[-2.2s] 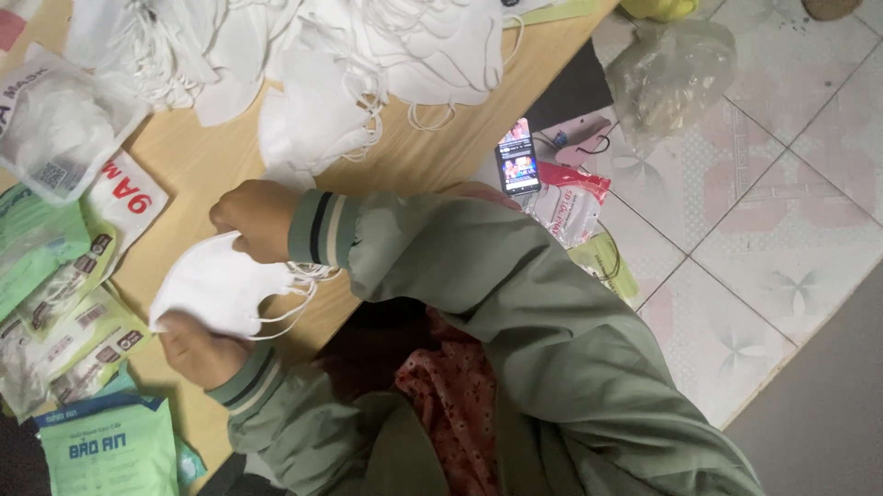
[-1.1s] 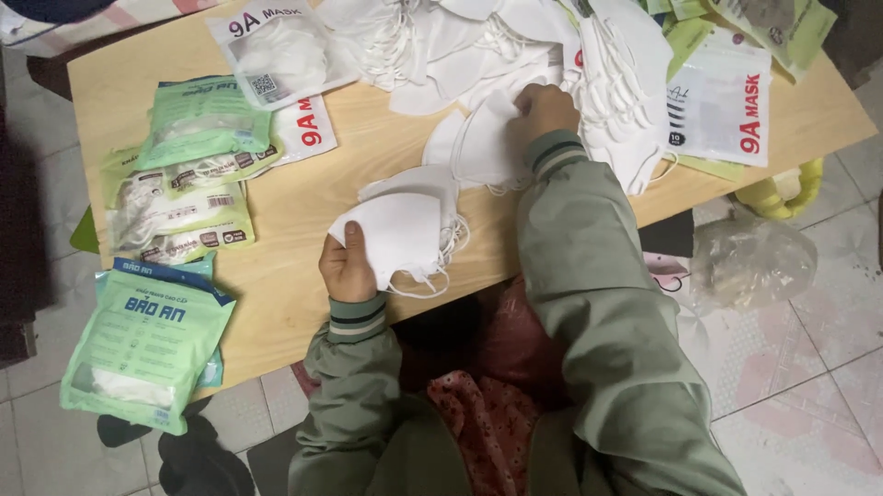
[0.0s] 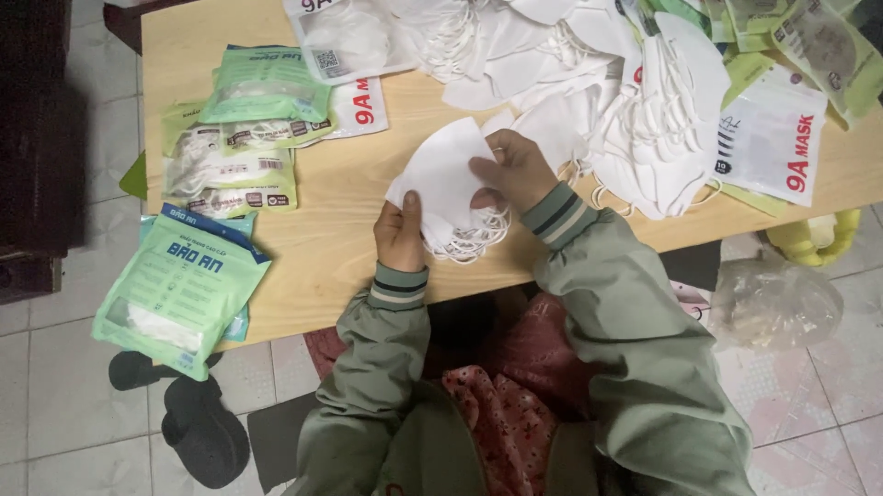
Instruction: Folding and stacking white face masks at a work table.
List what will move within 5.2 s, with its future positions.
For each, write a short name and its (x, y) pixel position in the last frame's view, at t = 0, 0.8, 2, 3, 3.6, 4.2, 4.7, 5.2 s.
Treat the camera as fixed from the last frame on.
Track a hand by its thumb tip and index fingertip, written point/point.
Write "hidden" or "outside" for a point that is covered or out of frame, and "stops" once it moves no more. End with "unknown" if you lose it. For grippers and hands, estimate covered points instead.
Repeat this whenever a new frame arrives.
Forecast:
stack of white face masks: (439, 214) (443, 201) (436, 201) (446, 188) (451, 191) (451, 194) (449, 195) (447, 209)
white face mask: (546, 131) (538, 145) (494, 133) (447, 173) (453, 178) (453, 180) (449, 182) hidden
white face mask: hidden hidden hidden (552, 139) (546, 140) (549, 119) (535, 136) (492, 190)
left hand: (405, 195)/(409, 180) (401, 199)/(405, 185) (401, 190)/(404, 179) (400, 192)/(381, 171) (413, 199)/(416, 185) (410, 198)/(409, 185) (411, 195)/(410, 181) (410, 185)/(421, 175)
right hand: (474, 162)/(477, 153) (570, 136)/(571, 101) (527, 124)/(531, 113) (568, 142)/(585, 118) (571, 154)/(576, 134) (592, 99)/(571, 85) (562, 107)/(557, 106) (504, 164)/(496, 153)

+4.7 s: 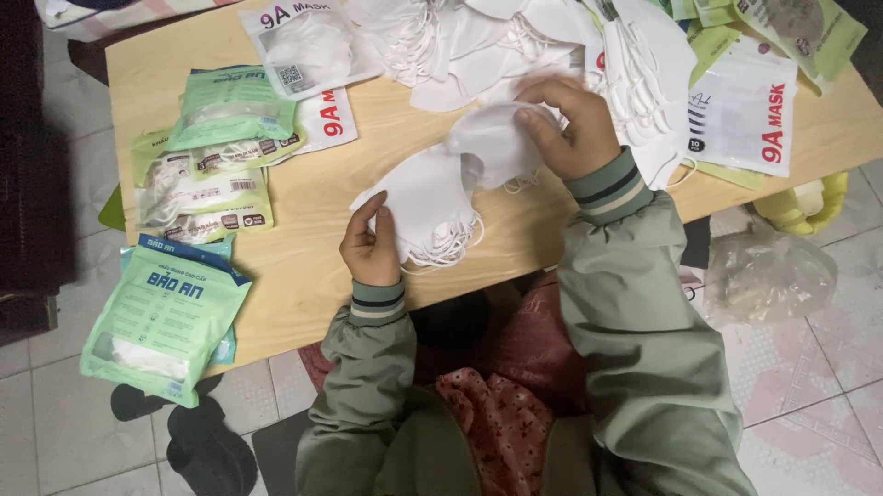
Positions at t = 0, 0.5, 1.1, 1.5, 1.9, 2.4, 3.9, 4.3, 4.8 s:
stack of white face masks: (421, 205) (416, 222) (425, 201) (449, 197) (597, 215) (575, 214) (546, 213) (514, 206) (444, 214)
white face mask: (497, 141) (460, 199) (486, 133) (468, 155) (416, 211) (408, 209) (438, 212) (443, 208) hidden
white face mask: hidden hidden hidden hidden (510, 143) (510, 143) (493, 139) (512, 113) (467, 137)
left hand: (382, 210)/(380, 195) (379, 200)/(390, 188) (379, 198)/(385, 186) (375, 197)/(385, 187) (366, 201)/(397, 186) (398, 193)/(393, 182) (407, 206)/(400, 199) (393, 199)/(388, 191) (366, 195)/(371, 182)
right hand: (520, 109)/(515, 108) (469, 171)/(460, 160) (532, 128)/(499, 93) (492, 148)/(488, 143) (419, 195)/(450, 197) (399, 175)/(416, 184) (516, 133)/(508, 123) (530, 100)/(533, 99) (484, 128)/(486, 119)

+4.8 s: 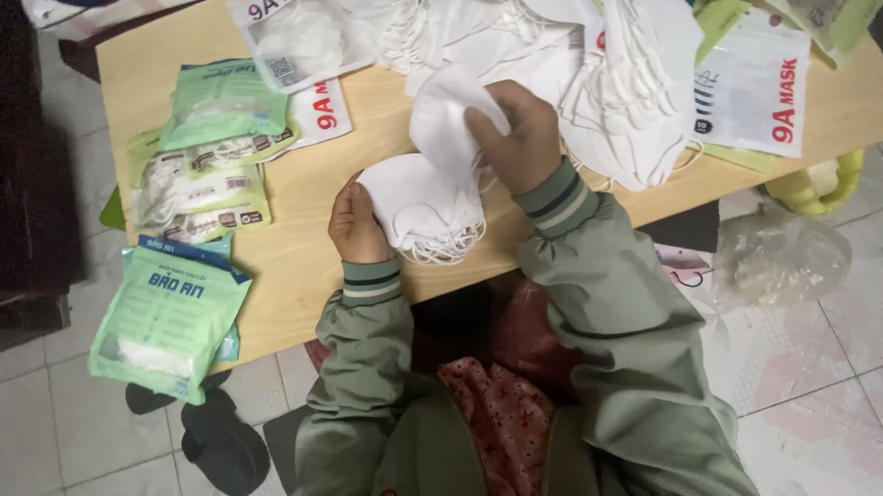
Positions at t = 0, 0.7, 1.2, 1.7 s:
white face mask: (450, 124) (396, 171) (363, 183) (364, 188)
left hand: (354, 186)/(360, 173) (347, 187)/(354, 170) (310, 198)/(322, 181) (311, 202)/(319, 184)
right hand: (468, 114)/(470, 105) (424, 163)/(427, 160) (495, 113)/(496, 110) (502, 126)/(500, 116)

